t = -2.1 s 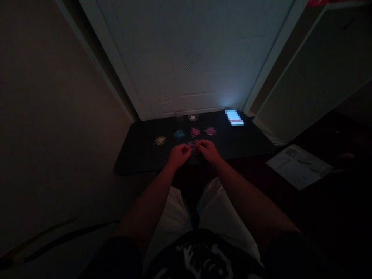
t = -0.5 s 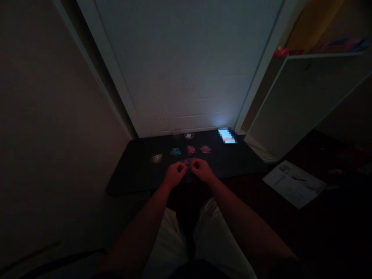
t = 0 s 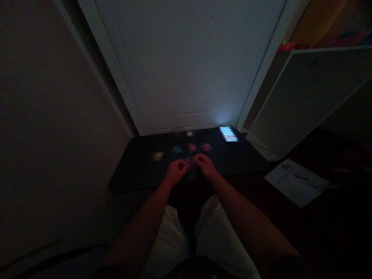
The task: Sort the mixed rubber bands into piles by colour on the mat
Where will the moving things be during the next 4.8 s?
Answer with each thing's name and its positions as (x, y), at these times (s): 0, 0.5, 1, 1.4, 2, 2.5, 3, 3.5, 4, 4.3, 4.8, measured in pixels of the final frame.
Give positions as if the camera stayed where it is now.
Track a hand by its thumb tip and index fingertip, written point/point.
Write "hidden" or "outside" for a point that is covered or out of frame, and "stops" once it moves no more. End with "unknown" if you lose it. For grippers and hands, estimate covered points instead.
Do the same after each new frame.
blue rubber band: (187, 164) (187, 165) (185, 162) (175, 157) (174, 150) hidden hidden hidden hidden hidden hidden
pink rubber band: (195, 160) (198, 160) (207, 151) hidden hidden hidden hidden hidden hidden hidden hidden
left hand: (187, 166)/(187, 168) (188, 166)/(187, 168) (185, 161)/(185, 163) (173, 155)/(175, 156) (173, 150)/(173, 147) (184, 160)/(186, 160) (184, 160)/(185, 161) (184, 158)/(185, 158) stops
right hand: (195, 161)/(196, 162) (199, 156)/(200, 158) (208, 153)/(207, 155) (204, 158)/(201, 158) stops

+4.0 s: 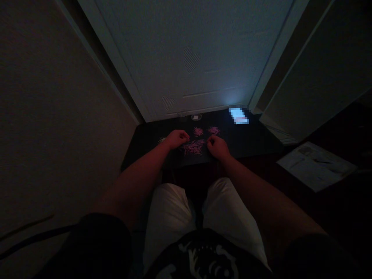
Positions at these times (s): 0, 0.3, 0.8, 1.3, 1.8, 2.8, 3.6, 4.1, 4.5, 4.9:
blue rubber band: (189, 139) (190, 137) (189, 138) (191, 140) (193, 146) stops
left hand: (188, 141)/(189, 139) (187, 142)/(191, 138) (187, 140)/(189, 140) (190, 143)/(190, 141) (192, 150)/(191, 148) stops
right hand: (209, 143)/(207, 143) (209, 142)/(207, 143) (209, 143)/(207, 143) (209, 142)/(207, 143) (196, 149)/(194, 145) (194, 146)/(194, 148) (193, 150)/(194, 151) stops

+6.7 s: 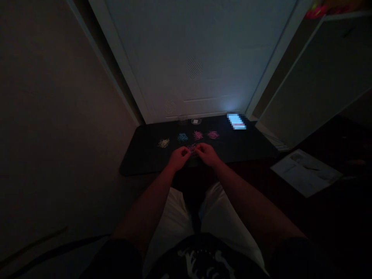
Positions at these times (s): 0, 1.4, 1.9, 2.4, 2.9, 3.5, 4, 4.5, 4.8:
blue rubber band: (192, 151) (190, 152) (181, 138) hidden hidden hidden hidden hidden hidden
yellow rubber band: hidden hidden hidden hidden hidden (187, 150) (198, 150) (194, 150) (193, 152)
left hand: (190, 154)/(190, 155) (190, 153)/(189, 154) (180, 139)/(180, 140) (185, 152)/(186, 148) (184, 153)/(185, 150) (185, 153)/(186, 150) (197, 152)/(197, 147) (193, 151)/(193, 150) (193, 153)/(193, 152)
right hand: (196, 151)/(196, 152) (199, 146)/(201, 150) (207, 142)/(207, 145) (202, 151)/(202, 153) (202, 158)/(203, 159) (206, 151)/(206, 153) (201, 148)/(203, 151) (200, 147)/(198, 149) (194, 153)/(195, 153)

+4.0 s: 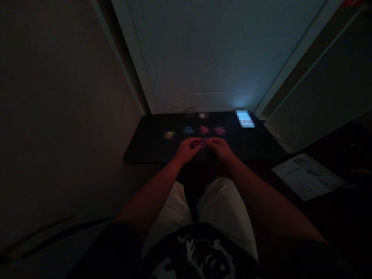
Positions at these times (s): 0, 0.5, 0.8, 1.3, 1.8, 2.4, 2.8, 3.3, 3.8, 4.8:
left hand: (202, 147)/(202, 141) (198, 146)/(198, 145) (198, 147)/(198, 147) (197, 147)/(196, 148) (197, 149)/(196, 150) (198, 150)/(197, 151) (197, 148)/(196, 150) stops
right hand: (207, 143)/(208, 146) (206, 142)/(203, 143) (200, 147)/(200, 147) (202, 146)/(204, 147) (201, 148)/(202, 150) (201, 149)/(202, 151) (202, 147)/(204, 149) (203, 146)/(205, 148) (201, 148)/(201, 150) (202, 145)/(202, 146)

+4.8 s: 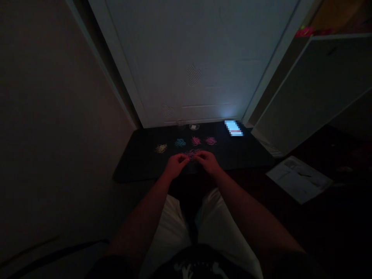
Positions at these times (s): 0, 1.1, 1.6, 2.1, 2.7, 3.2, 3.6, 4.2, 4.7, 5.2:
yellow rubber band: (191, 158) (190, 158) (191, 158) (190, 158) (191, 159) (191, 159) (190, 159) (181, 154) (162, 148) (162, 149)
tangle of pink rubber bands: (194, 157) (194, 158) (195, 156) (192, 158) (195, 157) (195, 157) (192, 159) (201, 156) (202, 155) (196, 158)
left hand: (189, 160)/(188, 161) (188, 160)/(188, 161) (189, 160)/(189, 161) (188, 159)/(187, 160) (190, 161)/(189, 162) (190, 161)/(189, 163) (190, 161)/(189, 162) (180, 153)/(180, 155) (161, 150)/(162, 148) (158, 150)/(157, 145)
right hand: (195, 157)/(195, 158) (195, 159)/(195, 159) (196, 157)/(197, 159) (195, 158)/(195, 156) (195, 156)/(196, 159) (195, 157)/(196, 160) (191, 161)/(190, 163) (201, 153)/(203, 156) (204, 150)/(203, 153) (196, 168)/(194, 163)

